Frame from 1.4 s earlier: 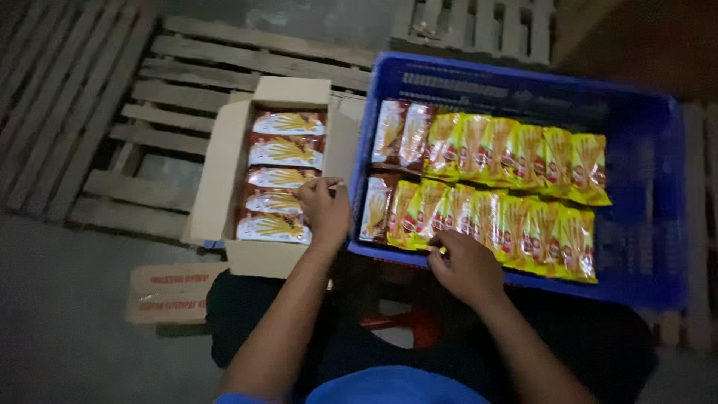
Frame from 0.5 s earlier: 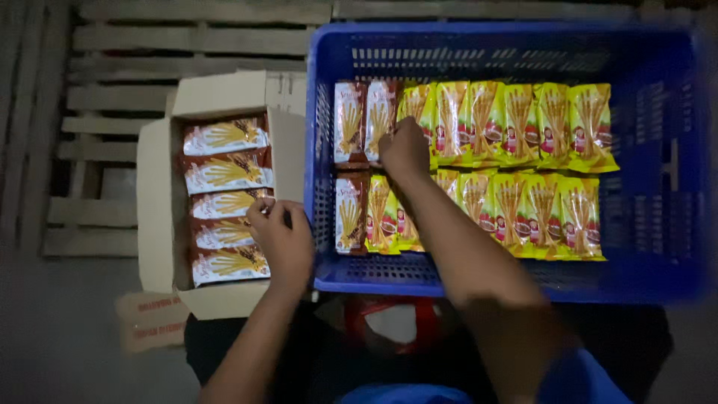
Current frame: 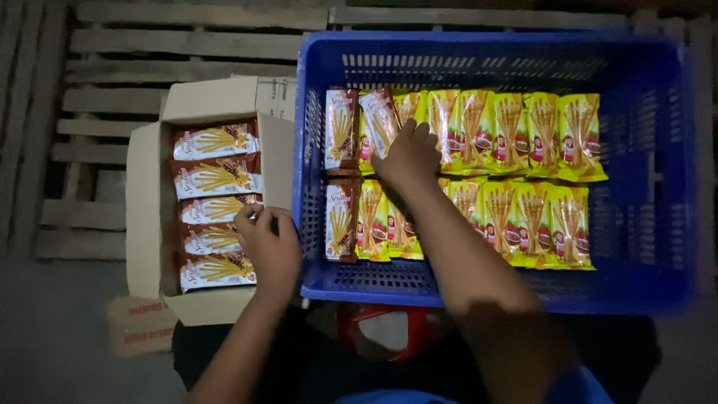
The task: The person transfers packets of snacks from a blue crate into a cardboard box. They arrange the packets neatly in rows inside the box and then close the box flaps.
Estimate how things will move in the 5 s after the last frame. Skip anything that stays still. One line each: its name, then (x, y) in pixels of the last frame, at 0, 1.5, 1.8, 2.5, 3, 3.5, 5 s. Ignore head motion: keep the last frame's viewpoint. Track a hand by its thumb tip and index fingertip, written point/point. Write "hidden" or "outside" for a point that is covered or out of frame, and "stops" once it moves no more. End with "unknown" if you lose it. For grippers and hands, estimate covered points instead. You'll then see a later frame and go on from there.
brown and white snack packet: (381, 121) (384, 312) (373, 321) (208, 232) (225, 208) (222, 208) (213, 206)
left hand: (283, 221)/(285, 223) (360, 341)/(366, 289) (337, 334)/(339, 304) (155, 240)/(169, 223) (211, 232)/(178, 190) (255, 209)/(179, 201) (285, 237)/(280, 235)
right hand: (370, 157)/(409, 133) (414, 347)/(409, 295) (403, 353)/(386, 307) (404, 280)/(402, 251) (408, 278)/(404, 252) (411, 279)/(405, 253) (396, 275)/(409, 263)

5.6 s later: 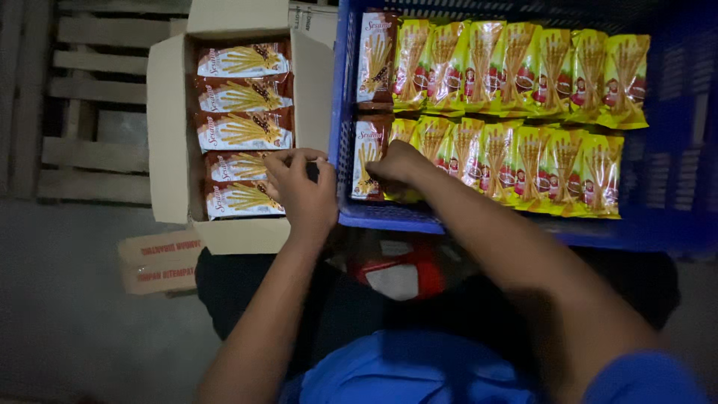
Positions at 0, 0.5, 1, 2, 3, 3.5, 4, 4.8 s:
brown and white snack packet: (370, 157) (390, 157) (398, 143) (389, 244) (249, 168) (252, 170) (258, 162) (254, 164)
left hand: (321, 163)/(319, 164) (316, 158)/(318, 161) (321, 162)/(319, 163) (368, 277)/(362, 215) (218, 185)/(221, 167) (242, 179)/(202, 144) (292, 166)/(202, 155) (277, 164)/(197, 153)
right hand: (363, 172)/(386, 168) (401, 163)/(414, 163) (405, 171)/(428, 153) (438, 262)/(423, 219) (436, 211)/(430, 194) (435, 210)/(422, 205) stops

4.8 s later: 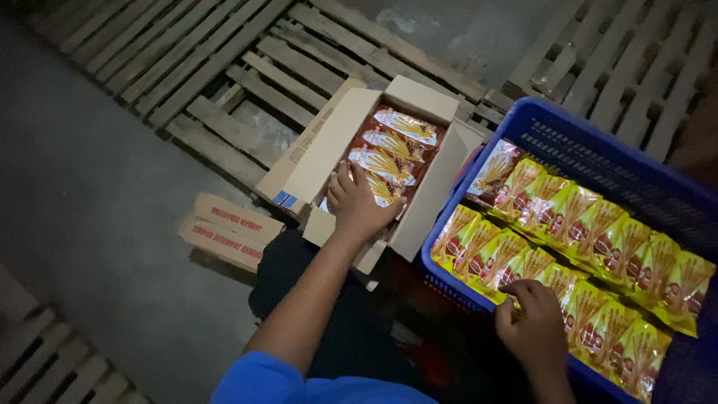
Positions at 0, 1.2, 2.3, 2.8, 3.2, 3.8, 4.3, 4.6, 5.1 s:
brown and white snack packet: (494, 172) (501, 168) (509, 186) (541, 252) (496, 293) (406, 265) (359, 214) (365, 217) (369, 217)
left hand: (403, 200)/(352, 163) (443, 211)/(443, 212) (445, 210)/(446, 211) (442, 209)/(443, 211) (456, 284)/(476, 251) (369, 256)/(392, 238) (319, 206)/(343, 200) (373, 210)/(342, 170) (393, 229)/(346, 180)
right hand: (509, 302)/(503, 290) (474, 187)/(511, 173) (503, 214)/(529, 208) (554, 294)/(570, 262) (520, 340)/(529, 296) (477, 311)/(490, 274) (512, 299)/(514, 281) (514, 298)/(512, 285) (515, 300)/(510, 289)

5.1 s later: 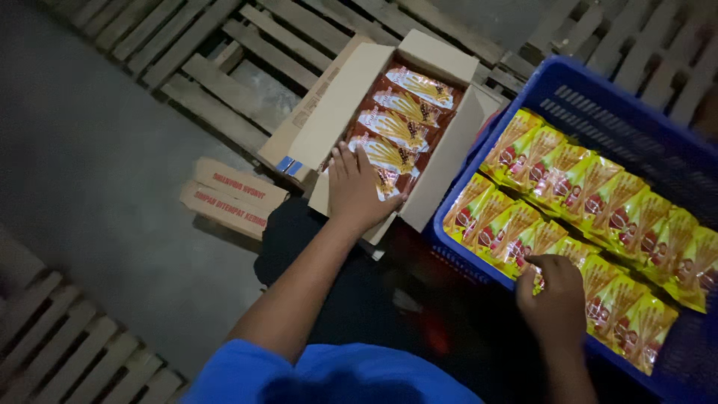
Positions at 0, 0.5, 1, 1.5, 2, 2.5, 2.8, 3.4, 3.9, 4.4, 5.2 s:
brown and white snack packet: (383, 183) (382, 183) (364, 173) (364, 173) hidden hidden hidden hidden hidden hidden hidden
cardboard box of snack packets: (389, 137) (389, 137) (389, 134) (387, 132) (393, 134) (398, 131) (398, 132) (398, 137) (394, 131) (372, 117) (393, 127)
left hand: (407, 197)/(358, 144) (406, 197)/(361, 145) (352, 194)/(315, 171) (330, 191)/(317, 168) (363, 143)/(365, 134) (376, 132)/(365, 111) (372, 134)/(362, 113) (370, 136)/(363, 114) (373, 161)/(328, 140) (333, 133)/(307, 117) (347, 151)/(338, 131)
right hand: (531, 271)/(527, 260) (533, 275)/(528, 264) (528, 265)/(522, 259) (416, 218)/(413, 205) (448, 197)/(446, 188) (464, 91)/(482, 76) (456, 104)/(472, 88) (466, 104)/(461, 95) (464, 106)/(458, 100) (458, 90)/(471, 77) (464, 103)/(465, 75)

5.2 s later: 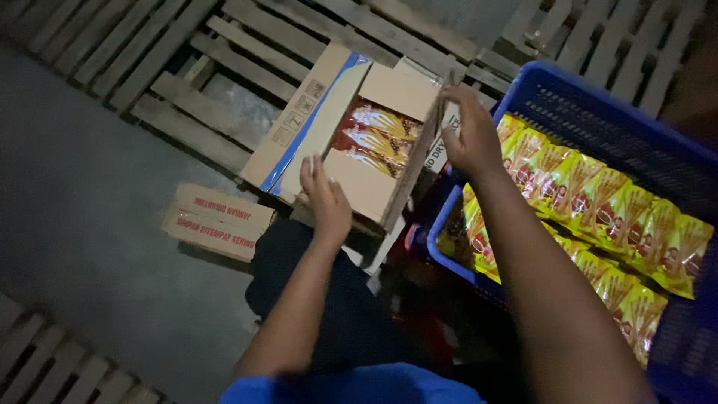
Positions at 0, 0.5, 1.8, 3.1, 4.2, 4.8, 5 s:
cardboard box of snack packets: (374, 144) (363, 143) (385, 149) (342, 105) (339, 93) (371, 78) (371, 78)
left hand: (329, 176)/(317, 155) (293, 188)/(263, 173) (359, 157)/(337, 115) (289, 73)/(291, 45) (277, 127)/(272, 108) (224, 244)/(187, 256) (232, 246)/(214, 259)
right hand: (444, 120)/(442, 91) (401, 155)/(409, 116) (387, 149)/(425, 139) (325, 88)/(339, 60) (309, 125)/(306, 96) (228, 219)/(211, 218) (210, 213)/(204, 211)

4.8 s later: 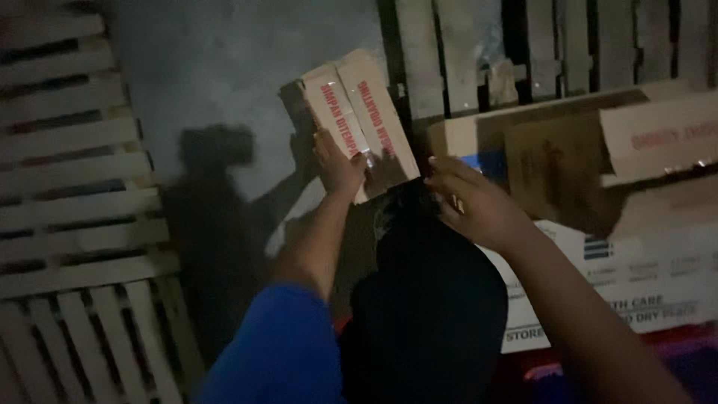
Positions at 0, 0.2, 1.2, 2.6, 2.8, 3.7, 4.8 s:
empty cardboard box with red lettering: (359, 123) (362, 115) (659, 314) outside outside outside outside
left hand: (363, 156)/(323, 130) (358, 153)/(329, 141) outside/(553, 307) outside outside (642, 365)/(673, 342) (640, 293)/(624, 275)
right hand: (440, 206)/(426, 184) (425, 168)/(416, 151) outside outside outside outside outside

